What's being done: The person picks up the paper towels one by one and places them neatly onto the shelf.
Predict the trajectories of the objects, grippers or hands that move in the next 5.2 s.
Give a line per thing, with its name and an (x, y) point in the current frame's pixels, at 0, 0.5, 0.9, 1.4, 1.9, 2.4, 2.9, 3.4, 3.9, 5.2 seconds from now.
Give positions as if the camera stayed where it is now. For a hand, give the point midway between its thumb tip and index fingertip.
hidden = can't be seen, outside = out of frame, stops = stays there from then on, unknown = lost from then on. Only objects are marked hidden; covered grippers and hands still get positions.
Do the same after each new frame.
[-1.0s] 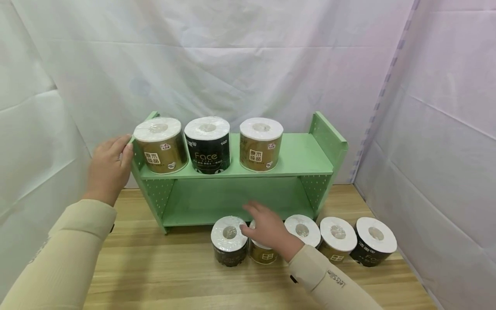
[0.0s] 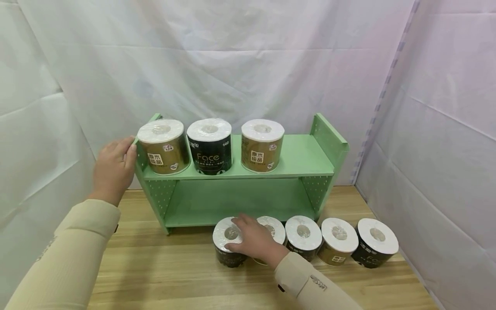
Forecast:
black-wrapped paper roll: (231, 242) (231, 242) (231, 242) (231, 242) (230, 242) (229, 242) (224, 238) (225, 230) (236, 221) (275, 202)
right hand: (228, 234) (223, 237) (221, 238) (222, 237) (222, 237) (220, 236) (216, 232) (218, 224) (232, 215) (275, 191)

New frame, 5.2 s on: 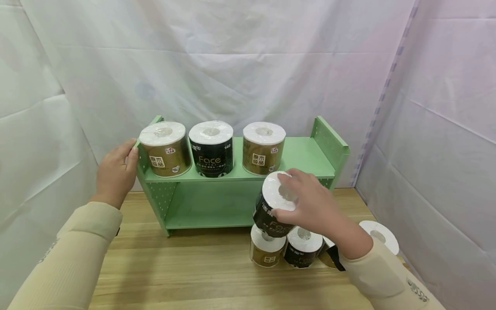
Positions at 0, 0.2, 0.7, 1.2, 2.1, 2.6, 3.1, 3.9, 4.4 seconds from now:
black-wrapped paper roll: (277, 204) (286, 198) (300, 184) (309, 169) (311, 151) (310, 147) stops
right hand: (277, 193) (285, 187) (300, 171) (308, 155) (308, 139) (306, 135) (305, 135) stops

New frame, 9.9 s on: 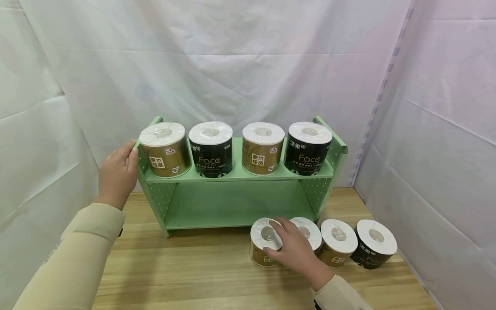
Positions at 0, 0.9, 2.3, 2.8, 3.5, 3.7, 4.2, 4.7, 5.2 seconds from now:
gold-wrapped paper roll: (267, 242) (267, 242) (266, 242) (265, 242) (263, 241) (262, 240) (251, 239) (243, 238) (233, 236)
right hand: (267, 237) (263, 238) (259, 237) (258, 237) (257, 236) (255, 235) (246, 234) (237, 233) (228, 231)

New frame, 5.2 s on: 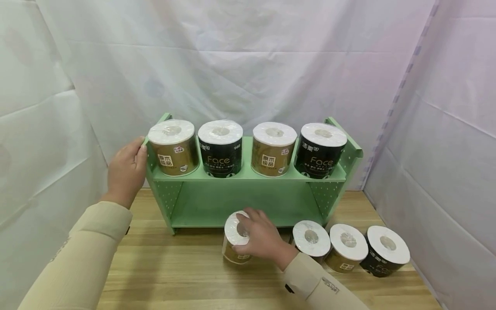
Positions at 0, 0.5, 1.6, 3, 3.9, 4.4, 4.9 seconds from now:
gold-wrapped paper roll: (240, 238) (228, 232) (214, 222) (211, 213) stops
right hand: (234, 232) (222, 228) (208, 216) (202, 205) (200, 203) (202, 206) (210, 207)

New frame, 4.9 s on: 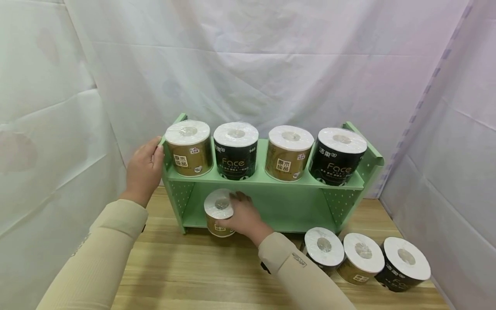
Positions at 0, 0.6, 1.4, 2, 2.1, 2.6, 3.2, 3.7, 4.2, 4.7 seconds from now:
gold-wrapped paper roll: (221, 213) (221, 212) (213, 207) (208, 205) stops
right hand: (222, 208) (225, 209) (215, 203) (212, 199) (211, 199) (210, 198) (207, 198) (206, 198) (208, 200) (214, 202)

